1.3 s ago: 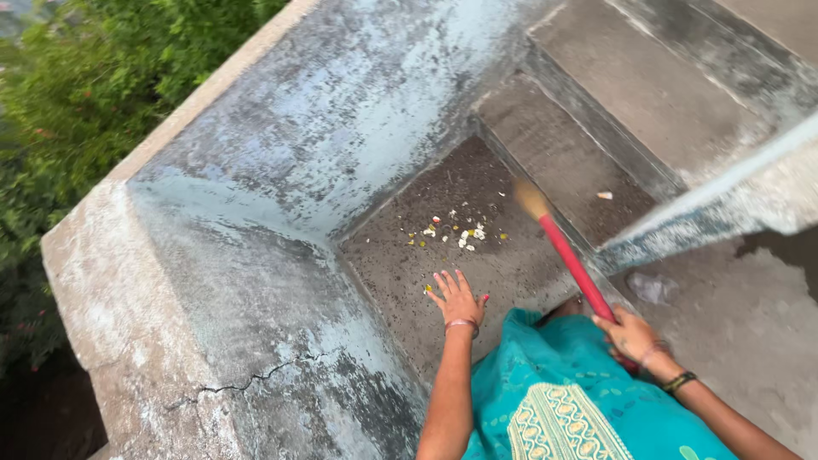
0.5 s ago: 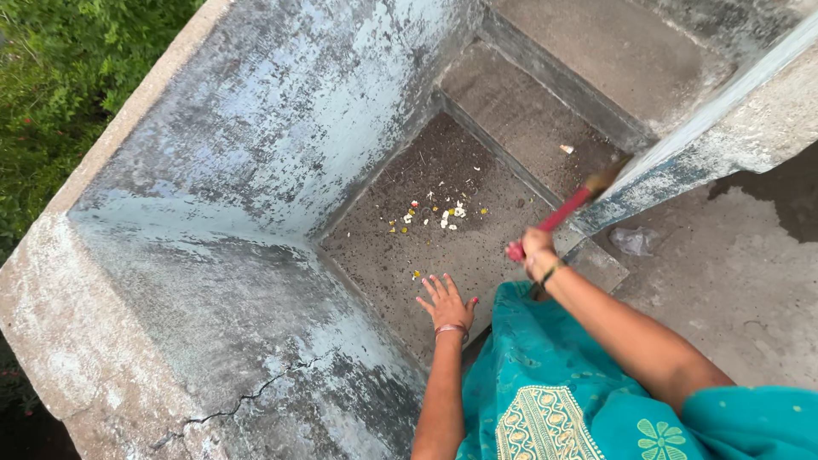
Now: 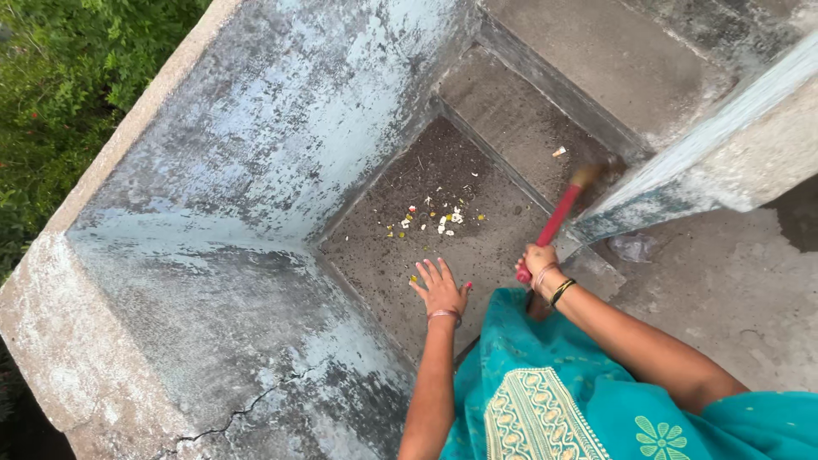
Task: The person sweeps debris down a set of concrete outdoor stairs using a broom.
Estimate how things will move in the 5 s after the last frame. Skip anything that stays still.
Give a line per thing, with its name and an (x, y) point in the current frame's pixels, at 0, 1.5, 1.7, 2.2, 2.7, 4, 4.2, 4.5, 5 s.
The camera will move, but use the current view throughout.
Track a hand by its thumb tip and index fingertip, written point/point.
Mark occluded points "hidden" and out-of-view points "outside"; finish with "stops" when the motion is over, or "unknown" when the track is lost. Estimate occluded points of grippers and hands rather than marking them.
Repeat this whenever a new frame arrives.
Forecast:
grass broom with red handle: (562, 210) (620, 220) (608, 216) (618, 205) (633, 230) (641, 147) (646, 147) (659, 139) (645, 118)
left hand: (470, 286)/(437, 259) (489, 268)/(464, 232) (504, 262)/(482, 223) (545, 241)/(529, 200) (541, 221)/(525, 181) (534, 128)/(537, 83) (540, 126)/(543, 80) (545, 126)/(545, 80) (543, 149)/(536, 107)
right hand: (531, 241)/(531, 245) (595, 239)/(591, 243) (586, 249)/(583, 254) (595, 232)/(589, 237) (632, 242)/(623, 248) (607, 192)/(600, 199) (609, 180)/(600, 189) (632, 170)/(625, 183) (639, 172)/(648, 170)

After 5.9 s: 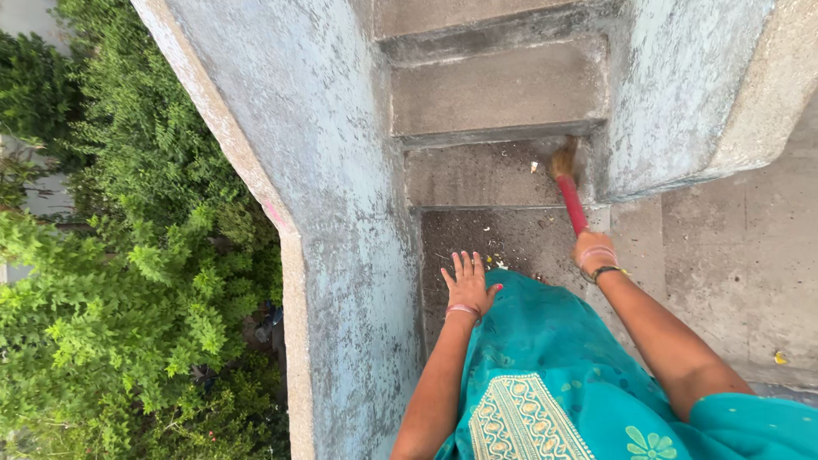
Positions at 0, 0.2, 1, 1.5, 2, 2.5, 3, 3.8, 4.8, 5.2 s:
grass broom with red handle: (570, 198) (561, 205) (602, 194) (608, 215) (607, 216) (598, 229) (605, 243) (533, 208) (575, 186) (539, 183)
right hand: (574, 243)/(581, 239) (607, 260)/(609, 244) (620, 245)/(628, 230) (617, 262)/(625, 253) (618, 273)/(627, 265) (609, 289)/(619, 274) (611, 303)/(617, 296) (574, 261)/(579, 242) (576, 220)/(581, 221) (577, 245)/(585, 244)

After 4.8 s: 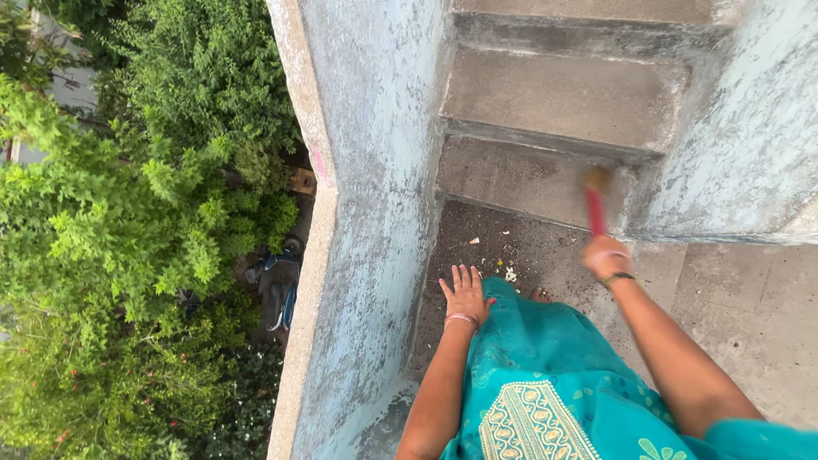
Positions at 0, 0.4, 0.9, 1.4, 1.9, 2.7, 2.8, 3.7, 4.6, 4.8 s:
grass broom with red handle: (596, 210) (561, 201) (516, 200) (566, 225) (540, 230) (600, 200) (575, 229) (617, 225) (550, 218) (613, 214)
left hand: (494, 300)/(471, 267) (494, 300)/(471, 267) (491, 299)/(467, 268) (491, 297)/(468, 265) (492, 297)/(472, 264) (497, 296)/(482, 261) stops
right hand: (590, 243)/(594, 245) (587, 267)/(594, 267) (546, 240)/(551, 228) (605, 274)/(608, 259) (613, 258)/(602, 245) (629, 249)/(635, 242) (612, 263)/(622, 266) (645, 278)/(653, 273) (594, 279)/(598, 263) (596, 258)/(603, 261)

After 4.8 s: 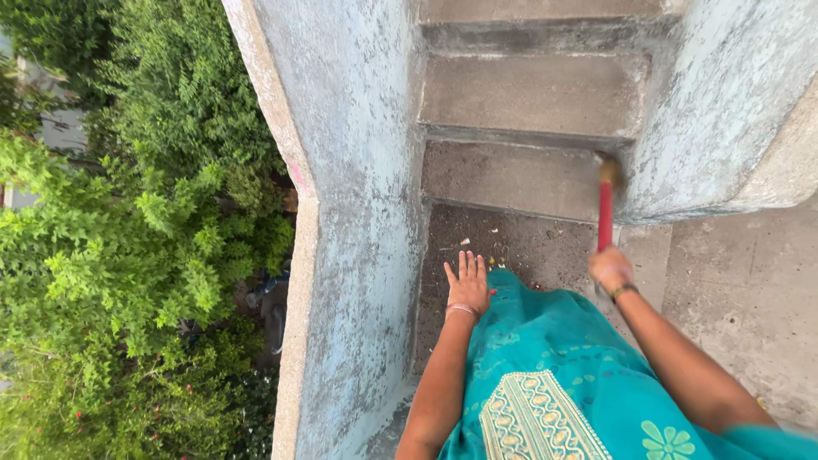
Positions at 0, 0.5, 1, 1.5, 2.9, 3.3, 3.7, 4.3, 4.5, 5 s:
grass broom with red handle: (606, 204) (596, 200) (521, 172) (516, 161) (500, 145) (522, 145) (496, 210) (519, 205) (541, 151) (516, 175)
left hand: (494, 290)/(478, 256) (492, 292)/(476, 258) (487, 291)/(469, 258) (482, 288)/(457, 258) (461, 260)/(455, 224) (407, 220)/(398, 170) (402, 219)/(395, 168) (400, 217)/(395, 170) (399, 217)/(393, 170) (395, 217)/(389, 172)
right hand: (591, 248)/(598, 251) (582, 242)/(591, 248) (555, 226)/(559, 206) (549, 199)/(549, 180) (530, 176)/(536, 170) (569, 183)/(576, 174) (566, 216)/(565, 202) (587, 227)/(586, 208) (585, 200)/(591, 188) (586, 215)/(589, 202)

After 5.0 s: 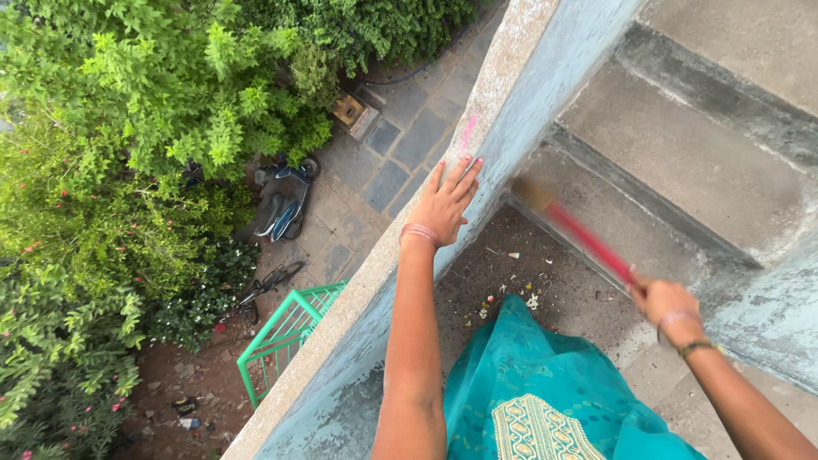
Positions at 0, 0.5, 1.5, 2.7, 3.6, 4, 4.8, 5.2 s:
grass broom with red handle: (570, 226) (554, 241) (565, 288) (583, 240) (578, 226) (568, 223) (575, 232) (546, 262)
right hand: (628, 286)/(631, 276) (631, 283)/(620, 263) (630, 334)/(623, 315) (580, 285)/(585, 290) (586, 290)/(597, 284) (628, 277)/(628, 257) (579, 303)/(586, 312) (566, 318)/(561, 325)

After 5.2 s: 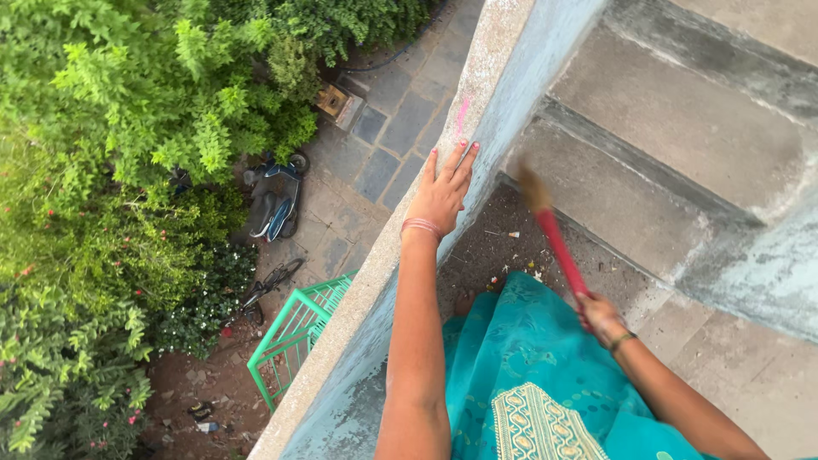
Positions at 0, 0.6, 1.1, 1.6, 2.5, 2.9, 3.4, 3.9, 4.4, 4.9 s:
grass broom with red handle: (551, 233) (567, 230) (539, 209) (534, 216) (649, 237) (661, 250) (632, 259) (612, 254) (548, 249) (525, 217)
left hand: (461, 209)/(467, 168) (471, 215)/(479, 170) stops
right hand: (576, 287)/(571, 295) (569, 283)/(571, 286) (556, 262)/(560, 262) (547, 274)/(551, 274) (640, 280)/(633, 290) (641, 272)/(633, 277) (603, 271)/(586, 273) (603, 304)/(601, 300) (559, 316)/(559, 302) (538, 290)/(548, 272)

